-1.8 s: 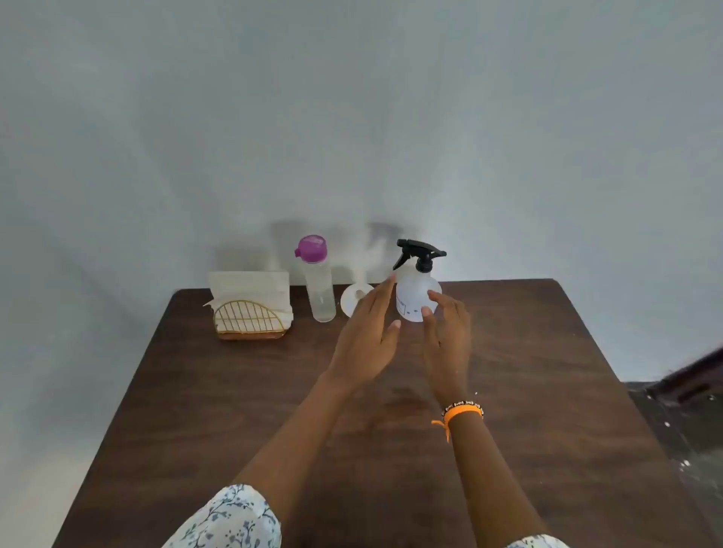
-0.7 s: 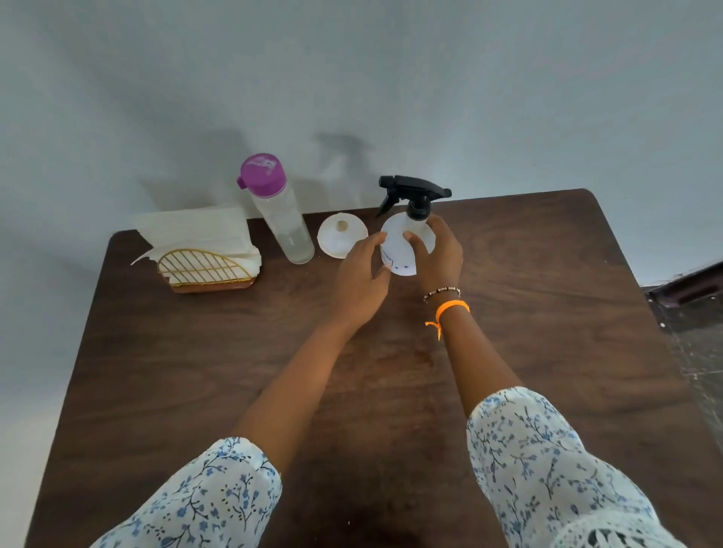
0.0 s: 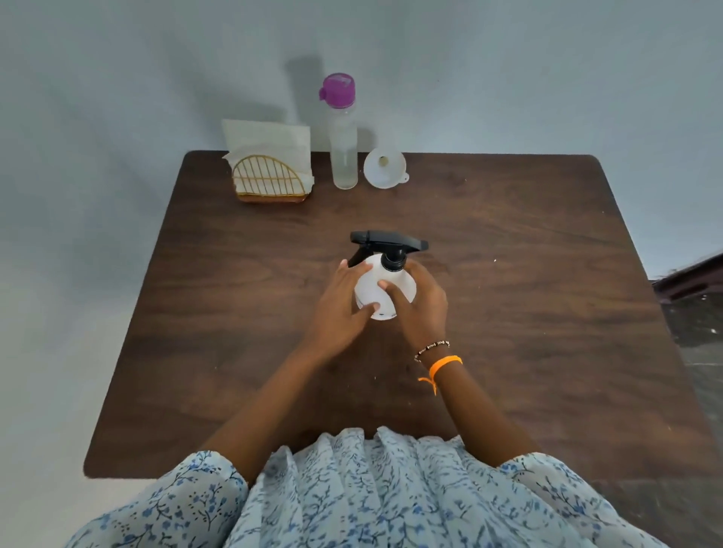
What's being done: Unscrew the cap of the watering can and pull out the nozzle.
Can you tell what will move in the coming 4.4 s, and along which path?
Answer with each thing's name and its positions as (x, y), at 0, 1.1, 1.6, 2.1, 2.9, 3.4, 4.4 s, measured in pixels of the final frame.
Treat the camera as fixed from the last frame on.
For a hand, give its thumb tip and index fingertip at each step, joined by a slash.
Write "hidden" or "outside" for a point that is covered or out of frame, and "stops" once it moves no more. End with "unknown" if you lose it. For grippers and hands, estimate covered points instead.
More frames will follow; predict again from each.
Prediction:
white spray bottle body: (385, 288) (376, 316) stops
black spray nozzle with tube: (389, 246) (370, 277) (370, 279) (371, 282) (377, 285) (384, 281) (384, 273)
left hand: (375, 302)/(367, 261) (375, 314)/(366, 280) stops
right hand: (383, 281)/(393, 264) (356, 295)/(382, 279) (367, 295)/(377, 275) (363, 297)/(382, 279) (353, 303)/(382, 281) (362, 302)/(383, 268) (366, 300)/(379, 260)

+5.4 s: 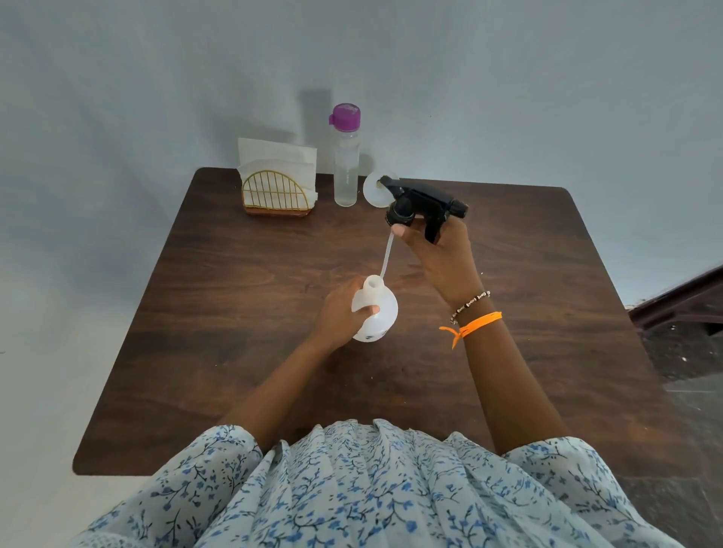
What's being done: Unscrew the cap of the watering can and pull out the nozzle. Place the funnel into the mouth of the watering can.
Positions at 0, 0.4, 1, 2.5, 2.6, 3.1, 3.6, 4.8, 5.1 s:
black spray nozzle with tube: (423, 206) (467, 159) (472, 204) (417, 285) (415, 288) stops
white funnel: (378, 189) (378, 189) (378, 189) (378, 189) (378, 189) (378, 189) (378, 189) (401, 246) (401, 253)
left hand: (377, 305)/(370, 280) (380, 301)/(372, 281) (379, 307)/(371, 284) (366, 311)/(370, 278) (354, 309)/(365, 274) (364, 231)/(368, 216) (368, 195)/(375, 187) (363, 272)/(366, 260) (376, 296)/(373, 272)
right hand: (394, 228)/(394, 206) (431, 181)/(429, 163) (452, 222)/(451, 206) (424, 288)/(437, 282) (421, 282)/(428, 277) (398, 229)/(398, 226) (395, 192)/(400, 180) (415, 250)/(412, 241) (419, 251)/(414, 242)

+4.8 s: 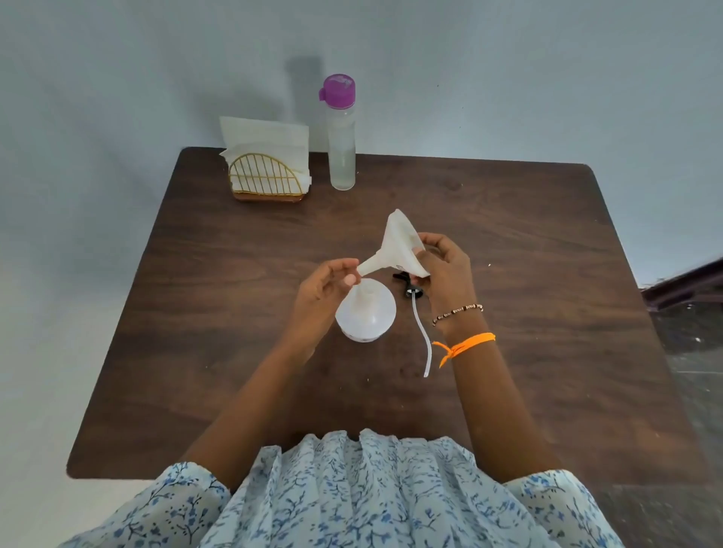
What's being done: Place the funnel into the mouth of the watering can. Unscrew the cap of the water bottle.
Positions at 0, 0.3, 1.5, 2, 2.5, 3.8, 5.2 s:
white funnel: (399, 246) (398, 256) (369, 273) stops
clear water bottle: (341, 148) (341, 148) (341, 148) (341, 148) (341, 148) outside outside
purple bottle cap: (338, 90) (338, 90) (338, 90) (338, 90) (338, 90) outside outside
left hand: (356, 276)/(360, 261) (370, 302)/(368, 274) (368, 300)/(365, 271) (339, 270)/(341, 253) (328, 194)/(326, 177) (403, 76)/(368, 31) (440, 10)/outside
right hand: (414, 250)/(411, 240) (418, 253)/(413, 242) (399, 248)/(394, 253) (427, 224)/(407, 235) (349, 163)/(363, 147) outside unknown

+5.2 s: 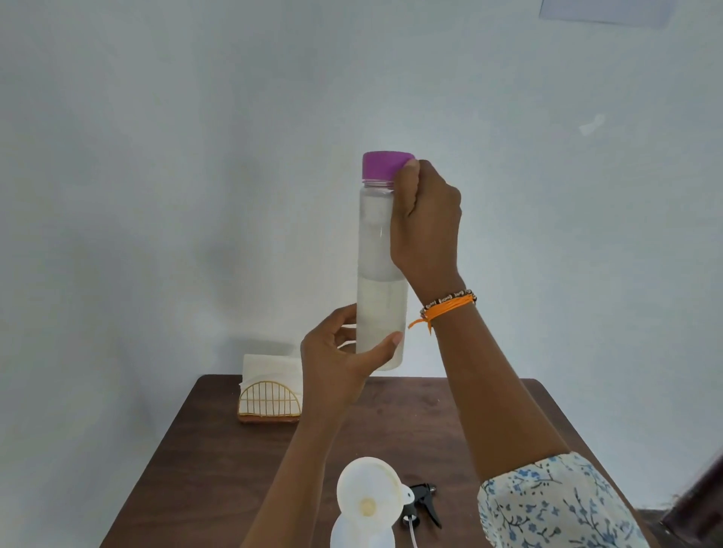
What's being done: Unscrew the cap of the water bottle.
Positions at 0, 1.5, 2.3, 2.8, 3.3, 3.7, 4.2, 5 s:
purple bottle cap: (389, 166) (400, 175) (399, 168) (401, 162) (397, 162) (405, 164) (405, 166) (397, 173)
left hand: (398, 329)/(369, 302) (398, 332)/(369, 300) (395, 330)/(367, 295) (396, 327)/(364, 294) (392, 332)/(360, 295) (394, 330)/(362, 296) (389, 331)/(358, 297) (382, 334)/(352, 301)
right hand: (411, 156)/(400, 187) (388, 174)/(447, 150) (382, 160)/(438, 137) (371, 158)/(429, 132) (375, 153)/(428, 127) (375, 158)/(433, 128) (381, 163)/(423, 133) (364, 168)/(412, 143)

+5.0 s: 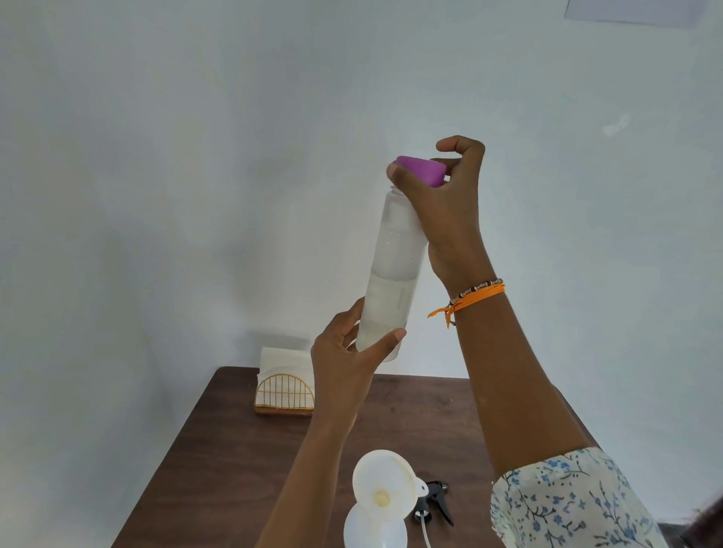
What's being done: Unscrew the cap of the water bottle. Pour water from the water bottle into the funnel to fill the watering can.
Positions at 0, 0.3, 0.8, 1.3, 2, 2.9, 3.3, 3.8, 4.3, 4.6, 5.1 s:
clear water bottle: (395, 272) (395, 273) (395, 274) (396, 271) (388, 268) (384, 319) (375, 332) (384, 340) (387, 342) (394, 343) (414, 351)
purple bottle cap: (420, 172) (416, 174) (420, 173) (421, 169) (444, 190) (449, 491) (457, 536) outside outside stops
left hand: (402, 327)/(374, 294) (403, 327)/(373, 294) (403, 327)/(374, 293) (403, 326)/(374, 293) (398, 330)/(372, 300) (397, 379)/(369, 346) (396, 392)/(365, 357) (396, 399)/(370, 362) (399, 400)/(371, 363) (404, 398)/(376, 361) (416, 411)/(391, 366)
right hand: (390, 165)/(437, 142) (375, 164)/(432, 138) (381, 163)/(421, 144) (394, 159)/(425, 146) (451, 180)/(447, 167) (438, 480)/(456, 486) (447, 538)/(466, 530) outside/(467, 543) (427, 424)/(439, 423) (382, 347)/(411, 316) (391, 339)/(417, 315)

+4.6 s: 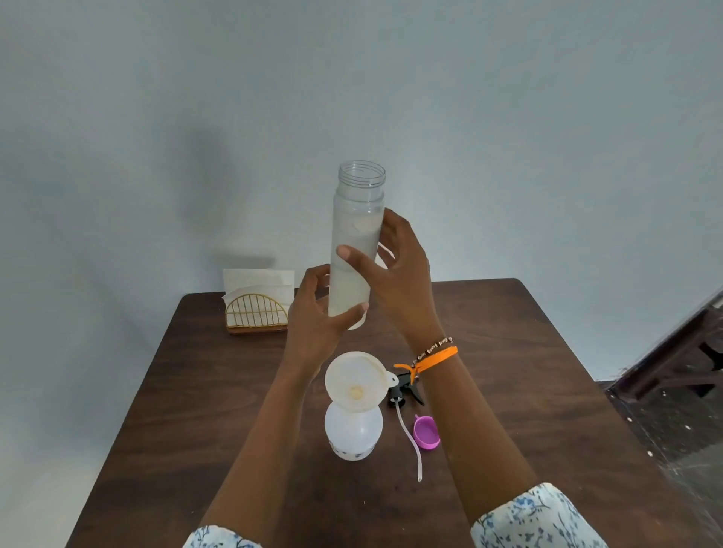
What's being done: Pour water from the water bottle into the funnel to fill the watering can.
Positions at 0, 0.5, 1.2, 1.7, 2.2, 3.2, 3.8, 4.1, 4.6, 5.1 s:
clear water bottle: (355, 245) (375, 250) (411, 346) (415, 373) (431, 389) (443, 385) (442, 380) stops
left hand: (369, 301)/(338, 267) (382, 311)/(354, 271) (382, 414)/(351, 341) (382, 409)/(346, 348) (376, 406)/(340, 351) stops
right hand: (339, 249)/(371, 213) (348, 238)/(377, 210) (387, 350)/(404, 306) (392, 383)/(405, 338) (397, 395)/(405, 352) (401, 393)/(405, 350) (400, 392)/(401, 348) (398, 390)/(399, 348) stops

